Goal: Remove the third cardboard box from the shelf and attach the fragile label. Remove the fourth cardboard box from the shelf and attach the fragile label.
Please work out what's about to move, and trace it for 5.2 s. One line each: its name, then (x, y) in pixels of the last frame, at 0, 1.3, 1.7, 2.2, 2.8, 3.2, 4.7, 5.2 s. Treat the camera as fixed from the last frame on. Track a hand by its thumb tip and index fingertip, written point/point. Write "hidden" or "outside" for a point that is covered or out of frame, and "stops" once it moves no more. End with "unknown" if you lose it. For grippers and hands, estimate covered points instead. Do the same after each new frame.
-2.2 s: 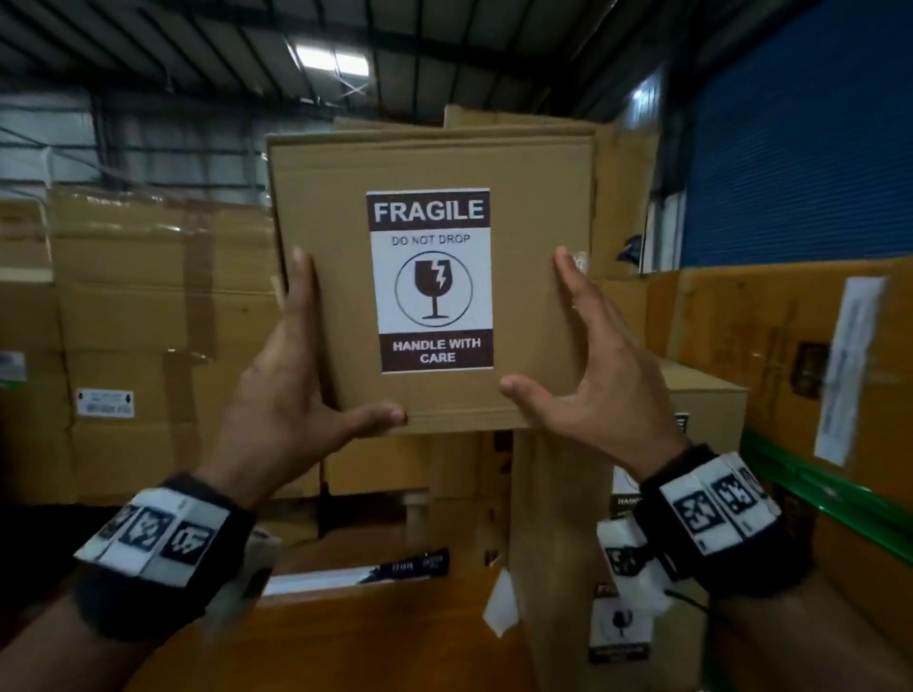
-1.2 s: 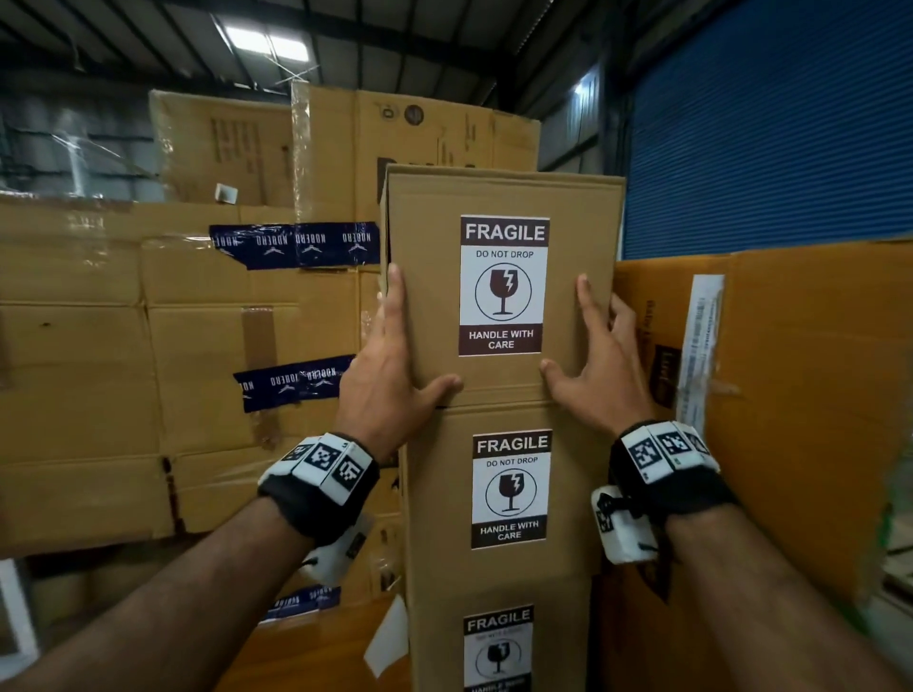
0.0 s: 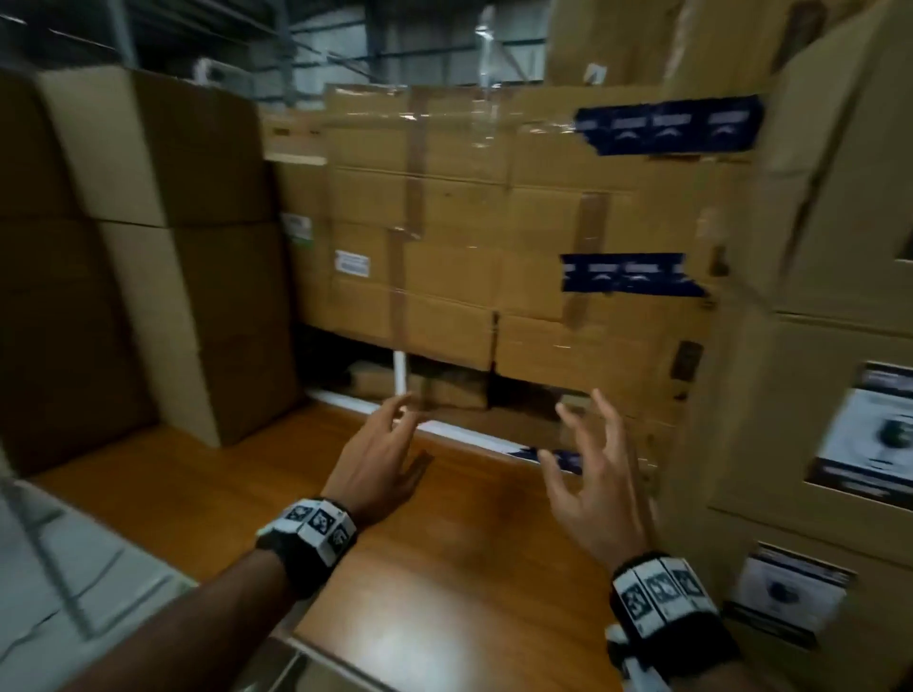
taped cardboard box: (160, 148) (160, 148) (160, 148) (147, 142) (284, 153) (394, 374) (511, 486) (511, 486)
left hand: (434, 462)/(429, 424) (116, 255)/(103, 248) (100, 180)/(89, 191) (105, 182)/(73, 161) (187, 216)/(164, 169) (305, 406)/(299, 362) unknown
right hand: (542, 456)/(556, 410) (166, 277)/(185, 241) (136, 202)/(159, 163) (149, 184)/(180, 148) (260, 223)/(301, 186) (374, 419)/(404, 379) outside outside

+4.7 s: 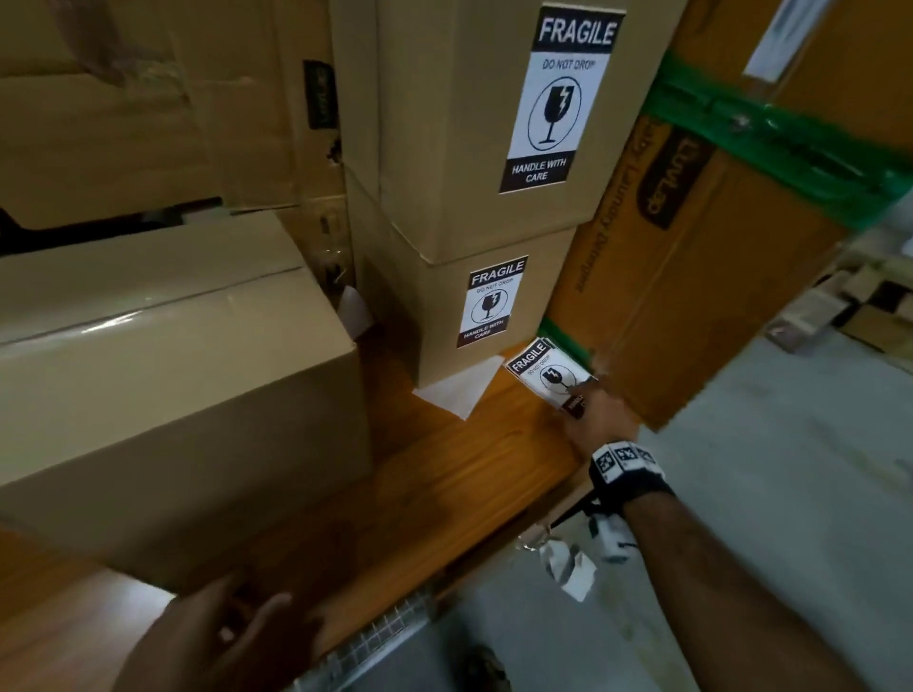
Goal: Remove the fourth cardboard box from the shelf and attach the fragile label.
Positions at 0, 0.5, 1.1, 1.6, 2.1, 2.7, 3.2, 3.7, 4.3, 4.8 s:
fragile label sticker: (552, 375) (569, 370) (573, 368) (578, 363) (563, 365) (461, 448) (329, 468) (284, 487) (322, 494) (350, 505)
right hand: (556, 418)/(571, 400) (570, 418)/(575, 400) (568, 412)/(574, 400) (570, 405)/(574, 397) (556, 432)/(556, 425) (435, 452)/(428, 421) (340, 499)/(305, 471) (307, 516)/(291, 479) (332, 518)/(313, 482) (344, 524)/(326, 492)

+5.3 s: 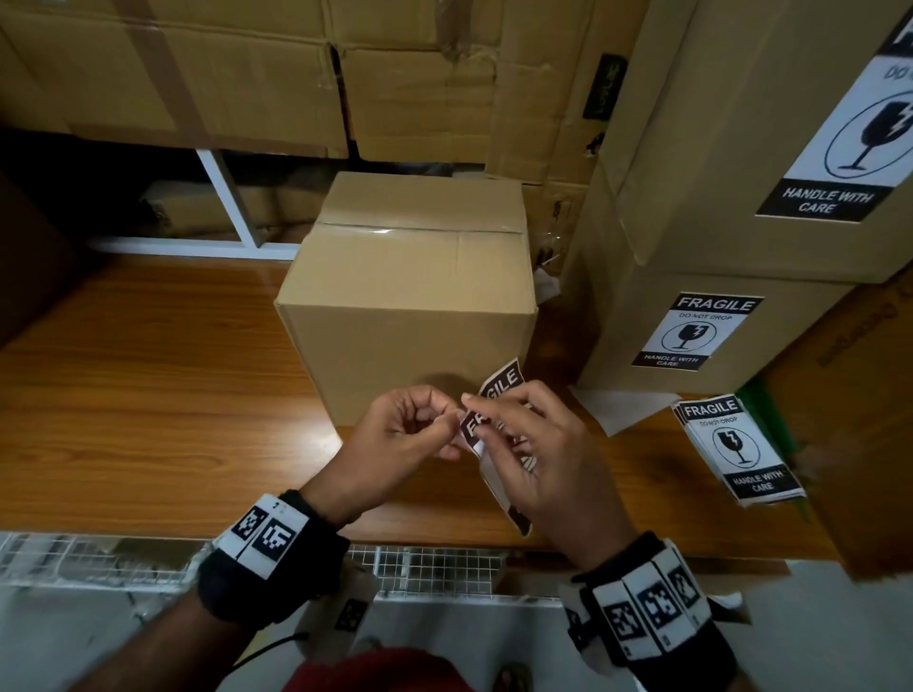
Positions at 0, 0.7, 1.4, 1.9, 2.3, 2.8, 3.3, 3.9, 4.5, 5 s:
fragile label sticker: (499, 439) (462, 513) (455, 478) (458, 506) (473, 497) (497, 480) (723, 533) (778, 531) (659, 465) (471, 458)
white label backing paper: hidden (456, 425) (447, 427) (414, 452) (362, 487) (362, 499) (581, 482) (574, 426) (632, 427) (632, 427)
left hand: (459, 416)/(464, 429) (453, 411)/(449, 455) (430, 424)/(423, 449) (390, 438)/(394, 456) (322, 451)/(320, 470) (343, 447)/(339, 462) (544, 444)/(542, 455) (515, 402)/(515, 431) (649, 510)/(617, 433) (436, 435)/(440, 439)
right hand: (482, 430)/(466, 397) (487, 448)/(479, 441) (504, 467)/(488, 460) (524, 510)/(503, 492) (536, 498)/(517, 483) (562, 494)/(545, 470) (808, 570)/(792, 533) (865, 551)/(845, 520) (696, 461)/(687, 443) (501, 444)/(501, 390)

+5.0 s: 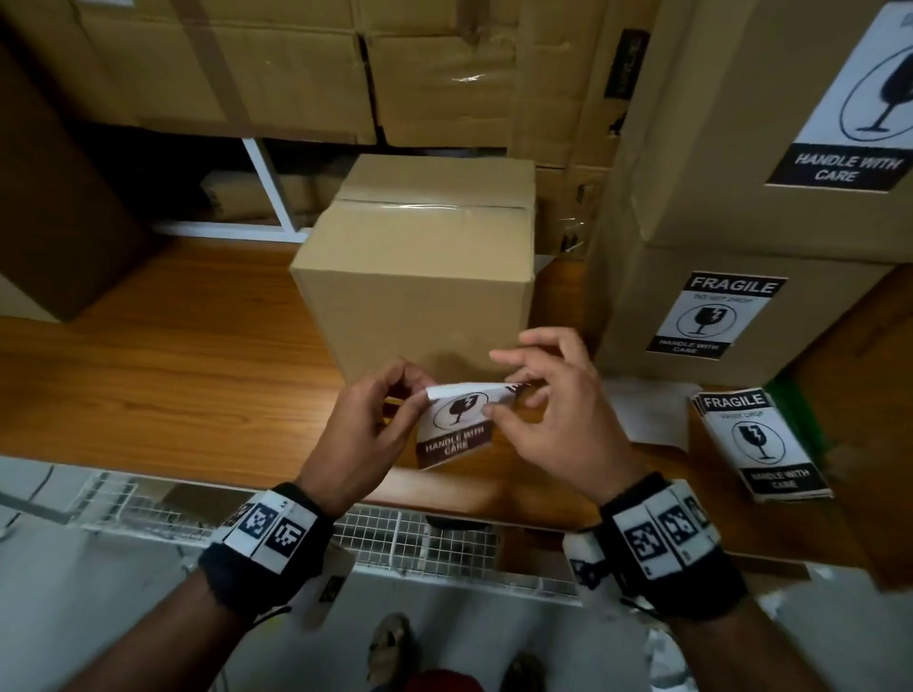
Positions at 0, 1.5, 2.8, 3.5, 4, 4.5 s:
taped cardboard box: (421, 268) (421, 268) (417, 303) (411, 288) (417, 322) (416, 312)
fragile label sticker: (459, 419) (396, 349) (395, 307) (389, 274) (399, 279) (405, 256)
left hand: (427, 395)/(430, 399) (390, 330)/(360, 314) (373, 321)/(307, 288) (369, 314)/(340, 189) (378, 295)/(328, 158) (375, 325)/(357, 211)
right hand: (490, 408)/(493, 357) (448, 356)/(460, 354) (471, 346)/(543, 310) (478, 347)/(551, 241) (489, 343)/(549, 251) (473, 333)/(447, 278)

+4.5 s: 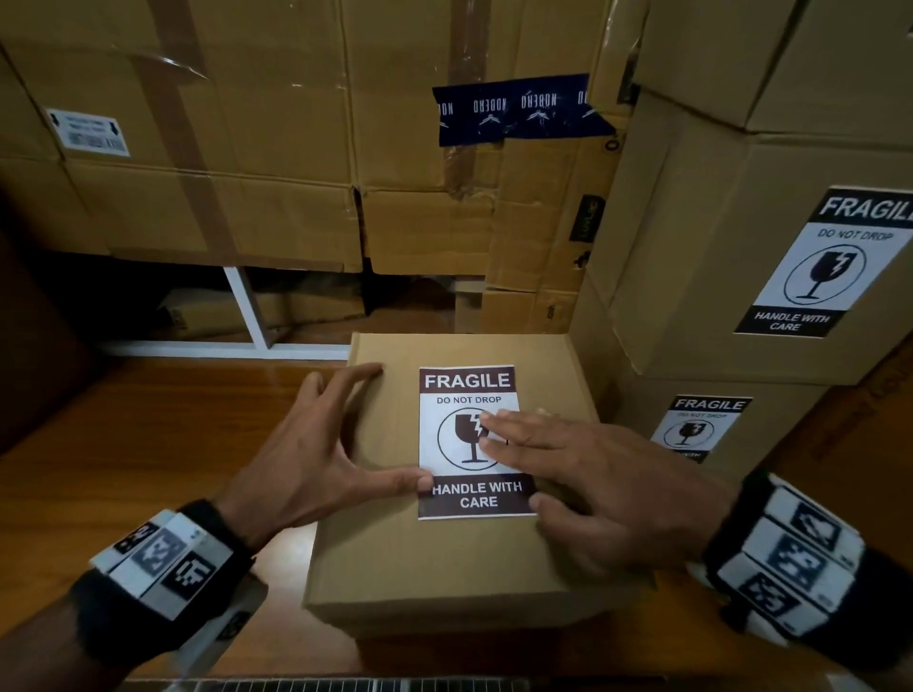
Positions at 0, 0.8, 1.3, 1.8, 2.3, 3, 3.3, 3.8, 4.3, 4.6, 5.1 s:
taped cardboard box: (471, 482) (473, 478) (473, 478) (473, 478) (473, 478) (473, 478) (473, 478) (473, 478) (459, 472) (453, 421) (504, 401)
fragile label sticker: (472, 439) (475, 417) (475, 417) (475, 417) (475, 417) (475, 417) (475, 417) (475, 417) (462, 413) (453, 427) (505, 457)
left hand: (417, 490)/(382, 364) (438, 407)/(447, 356) (471, 447)/(474, 367) (456, 534)/(474, 395) (463, 572)/(498, 484) (465, 574)/(510, 476) (450, 471)/(464, 412) (430, 476)/(451, 381) (399, 440)/(380, 394) (364, 451)/(344, 366) (415, 448)/(409, 421)
right hand: (526, 498)/(483, 433) (500, 447)/(475, 382) (506, 456)/(492, 367) (537, 555)/(501, 428) (533, 567)/(512, 504) (569, 514)/(520, 433) (501, 468)/(487, 375) (493, 450)/(481, 385) (531, 444)/(552, 355) (530, 445)/(614, 303) (578, 445)/(624, 374)

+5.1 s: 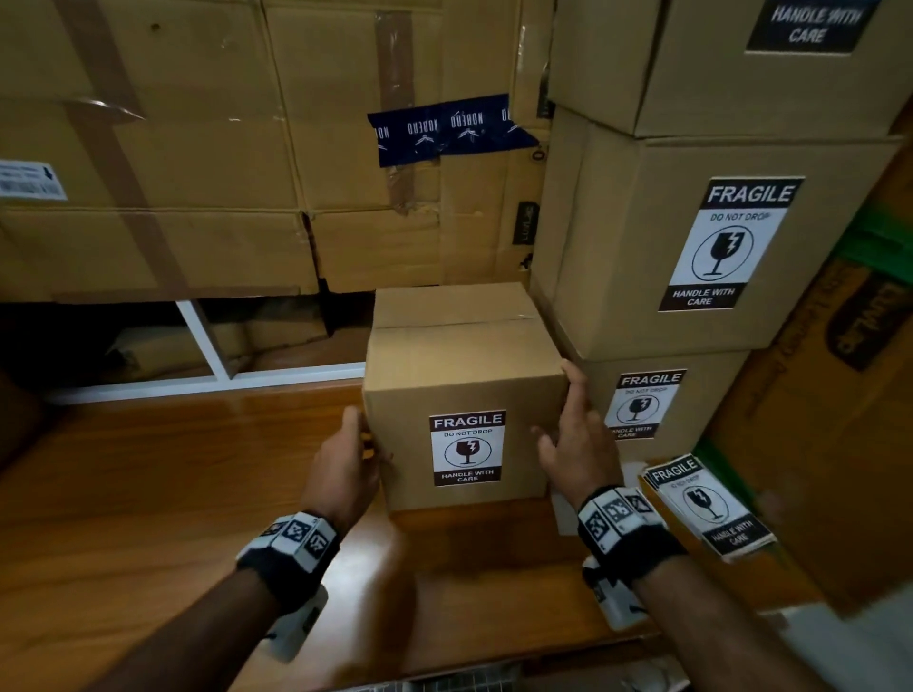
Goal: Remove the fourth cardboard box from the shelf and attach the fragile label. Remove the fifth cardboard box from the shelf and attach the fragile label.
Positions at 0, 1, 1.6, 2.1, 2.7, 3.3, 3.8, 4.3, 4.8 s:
taped cardboard box: (462, 397) (474, 369) (484, 361) stops
taped cardboard box: hidden hidden outside outside outside outside outside (246, 430) (289, 477)
fragile label sticker: (468, 448) (478, 418) (488, 414) stops
left hand: (385, 455)/(376, 428) (411, 394)/(390, 345) (334, 444)/(287, 388) outside outside outside outside (58, 509)/outside (187, 602)/(109, 515)
right hand: (537, 432)/(570, 360) (528, 426)/(542, 353) (417, 438)/(418, 403) (49, 471)/(48, 424) outside outside outside (161, 468)/(211, 353) (364, 538)/(401, 441)

